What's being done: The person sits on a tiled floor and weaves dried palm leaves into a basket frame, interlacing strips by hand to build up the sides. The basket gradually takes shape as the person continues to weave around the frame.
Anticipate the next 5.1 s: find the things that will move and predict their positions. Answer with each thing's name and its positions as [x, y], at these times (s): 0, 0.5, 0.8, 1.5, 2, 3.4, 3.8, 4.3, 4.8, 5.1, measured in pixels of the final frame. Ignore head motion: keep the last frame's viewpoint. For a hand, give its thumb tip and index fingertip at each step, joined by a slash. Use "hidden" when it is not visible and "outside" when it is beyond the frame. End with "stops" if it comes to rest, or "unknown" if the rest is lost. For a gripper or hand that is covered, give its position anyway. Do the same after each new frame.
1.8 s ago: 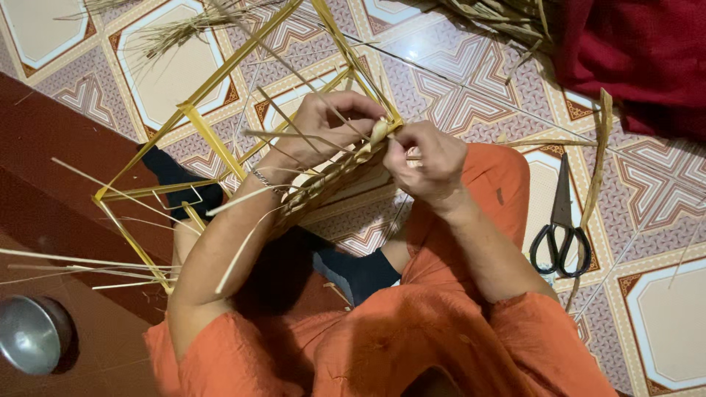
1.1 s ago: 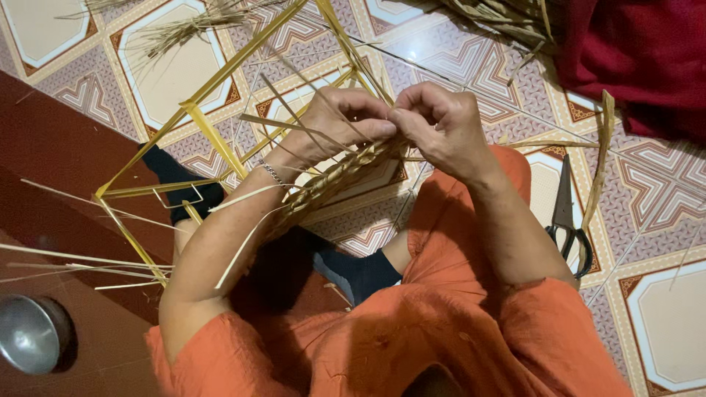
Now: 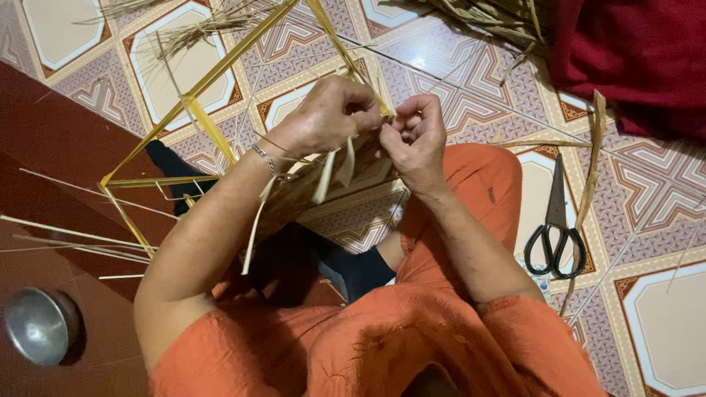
partly woven basket with yellow frame: [254, 149] [257, 146] [237, 148] [235, 153] [240, 162] [209, 127] [206, 117] [206, 114] [214, 119] [216, 119]
tied bundle of dried leaves: [491, 22] [491, 22] [491, 22] [491, 22] [491, 22] [491, 22] [491, 22] outside [435, 1] [441, 68]
left hand: [375, 120]/[375, 122] [363, 112]/[360, 110] [321, 102]/[329, 85] [175, 263]/[170, 263] [147, 250]/[170, 244] [146, 245]/[171, 238] [148, 254]/[172, 249] [151, 253]/[176, 248] [158, 254]/[172, 245] [154, 249]/[171, 244]
right hand: [386, 127]/[404, 111] [374, 131]/[396, 116] [366, 114]/[369, 115] [351, 84]/[354, 65] [333, 76]/[341, 90] [356, 38]/[361, 12] [458, 17]/outside [466, 9]/outside [481, 20]/outside [475, 65]/[466, 39]

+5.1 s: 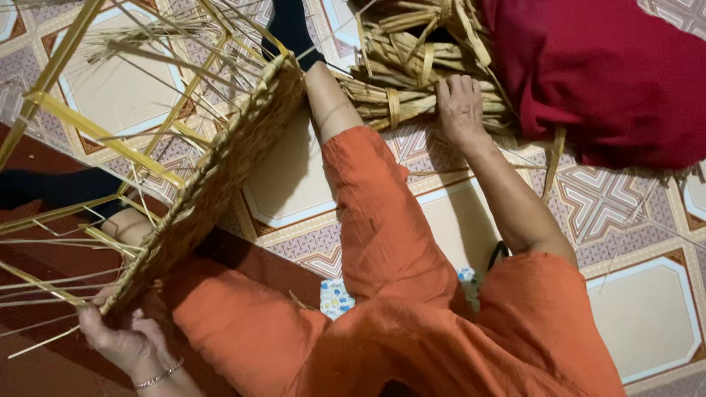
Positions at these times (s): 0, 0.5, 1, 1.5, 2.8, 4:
partly woven basket with yellow frame: [165, 154] [164, 167] [134, 190] [134, 190] [86, 197] [78, 223]
tied bundle of dried leaves: [419, 105] [244, 190] stops
dried leaf strip: hidden hidden [456, 78] [168, 324] [52, 343] [96, 305]
left hand: [83, 309]/[105, 299] [89, 332]/[98, 303] [191, 314]/[176, 307] [131, 327]/[127, 317] [72, 320]/[77, 304] [100, 321]/[73, 330]
right hand: [445, 97]/[438, 72] [431, 98]/[440, 94] [470, 97]/[473, 101] [217, 305]/[204, 313] [98, 329]/[66, 326] [117, 329]/[90, 345]

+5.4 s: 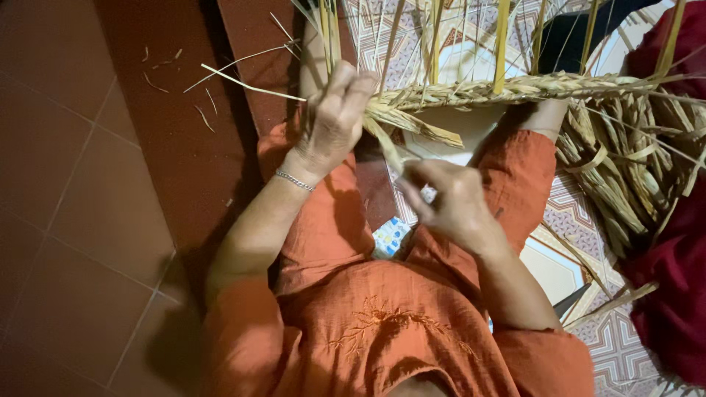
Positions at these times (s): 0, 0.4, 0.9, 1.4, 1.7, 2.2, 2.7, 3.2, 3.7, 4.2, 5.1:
partly woven basket with yellow frame: [485, 55] [483, 55] [489, 55] [485, 55] [488, 58] [491, 57] [486, 59] [493, 66] [470, 61] [525, 74] [481, 58]
dried leaf strip: [388, 149] [406, 135] [415, 115] [393, 104] [406, 118] [422, 121] [460, 147] [446, 179] [428, 157] [428, 166] [418, 120]
left hand: [362, 82]/[373, 72] [376, 120]/[387, 112] [379, 115]/[376, 102] [370, 117]/[363, 110] [374, 87]/[363, 57] [376, 115]/[404, 98] [393, 120]/[407, 97] [391, 109]/[383, 104] [377, 86]/[373, 78] [373, 94]/[369, 86] [377, 118]/[381, 114]
right hand: [413, 176]/[410, 172] [420, 151]/[423, 139] [435, 121]/[449, 116] [406, 102]/[438, 114] [419, 127]/[432, 119] [423, 139]/[431, 123] [444, 115]/[448, 101] [421, 103]/[448, 117] [513, 162]/[516, 163] [575, 191]/[589, 197] [426, 123]/[449, 120]

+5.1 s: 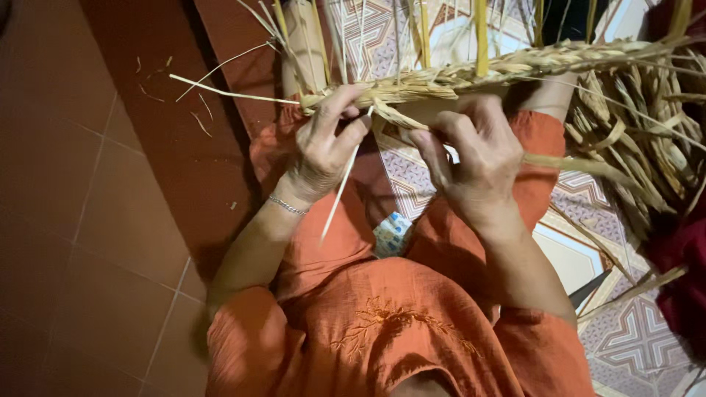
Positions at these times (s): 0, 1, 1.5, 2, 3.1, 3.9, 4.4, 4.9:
partly woven basket with yellow frame: [463, 46] [458, 44] [462, 39] [457, 42] [454, 62] [460, 40] [449, 38] [459, 33]
dried leaf strip: [403, 121] [405, 143] [442, 119] [429, 108] [424, 115] [444, 106] [446, 90] [413, 89]
long dried leaf strip: [541, 161] [520, 135] [545, 140] [561, 150] [554, 157] [494, 190] [490, 171] [530, 199]
dried leaf strip: hidden hidden hidden hidden hidden hidden [624, 128] [542, 122]
left hand: [362, 122]/[364, 118] [365, 77]/[364, 38] [368, 113]/[394, 76] [390, 117]/[399, 92] [386, 84]/[383, 80] [375, 82]/[370, 79] [369, 93]/[369, 77] [371, 112]/[374, 108]
right hand: [410, 125]/[435, 120] [393, 138]/[418, 106] [437, 125]/[427, 117] [445, 113]/[460, 114] [445, 123]/[449, 131] [577, 160]/[587, 156] [622, 175]/[622, 158] [403, 100]/[419, 89]

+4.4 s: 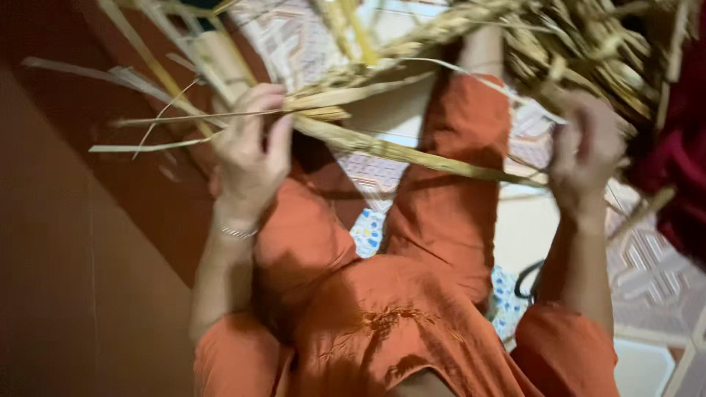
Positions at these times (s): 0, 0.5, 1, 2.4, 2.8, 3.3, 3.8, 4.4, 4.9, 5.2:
partly woven basket with yellow frame: [342, 44] [344, 39] [345, 40] [354, 39] [358, 39] [356, 41] [354, 42] [343, 43] [348, 42] [353, 41]
dried leaf strip: [359, 94] [322, 103] hidden hidden hidden hidden hidden hidden hidden hidden
long dried leaf strip: [425, 160] [463, 180] [452, 179] [492, 161] [499, 152] [373, 101] [382, 104] [323, 99] [467, 156] [470, 157]
dried leaf strip: [557, 77] [443, 105] [452, 82] [359, 154] [384, 213] [386, 213] [432, 190] [394, 196] [387, 197] [397, 207]
left hand: [286, 117]/[277, 104] [295, 133]/[294, 130] [304, 113]/[298, 113] [327, 112]/[334, 87] [337, 119]/[337, 107] [329, 129]/[331, 110] [346, 124]/[331, 109] [329, 129]/[310, 129] [320, 112]/[301, 105] [325, 92]/[305, 90]
right hand: [570, 125]/[563, 108] [314, 117]/[323, 104] [312, 103]/[324, 91] [337, 162]/[336, 152] [347, 134]/[347, 117] [397, 109]/[400, 101] [401, 97]/[402, 108] [325, 92]/[348, 78] [331, 91]/[360, 91] [345, 100]/[375, 105]

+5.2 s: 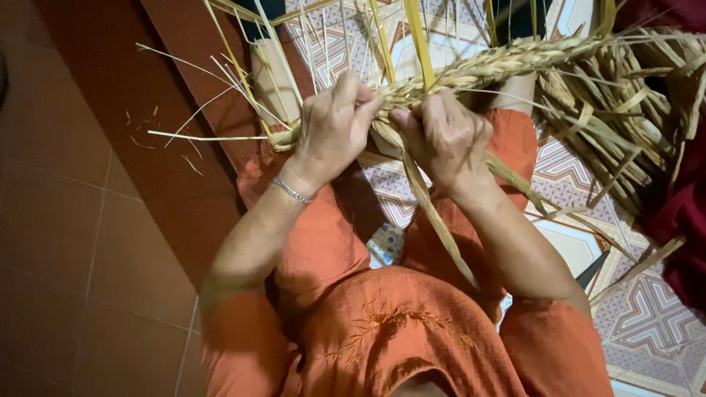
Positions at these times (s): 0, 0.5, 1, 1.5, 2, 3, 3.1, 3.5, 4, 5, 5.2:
partly woven basket with yellow frame: [416, 57] [416, 60] [414, 59] [408, 56] [417, 57] [414, 52] [411, 49] [412, 50] [416, 54] [405, 46] [411, 48]
long dried leaf strip: [510, 176] [527, 227] hidden hidden hidden hidden hidden hidden hidden hidden hidden
dried leaf strip: [432, 215] [434, 217] [412, 109] [544, 141] [591, 168] [607, 118] [596, 118] [582, 128] hidden hidden hidden
left hand: [380, 99]/[363, 95] [380, 82]/[369, 76] [380, 79]/[369, 69] [391, 121]/[390, 92] [409, 122]/[407, 101] [393, 116]/[394, 105] [394, 118]/[395, 112] [399, 75]/[389, 76] [403, 66]/[391, 65] [410, 87]/[419, 65] [403, 80]/[393, 41]
right hand: [396, 109]/[425, 118] [413, 108]/[436, 109] [419, 104]/[436, 94] [423, 93]/[453, 88] [453, 88]/[455, 88] [429, 114]/[443, 94] [414, 103]/[436, 91] [408, 92]/[437, 98] [451, 127]/[460, 124] [509, 59]/[481, 55] [578, 15]/[538, 4]

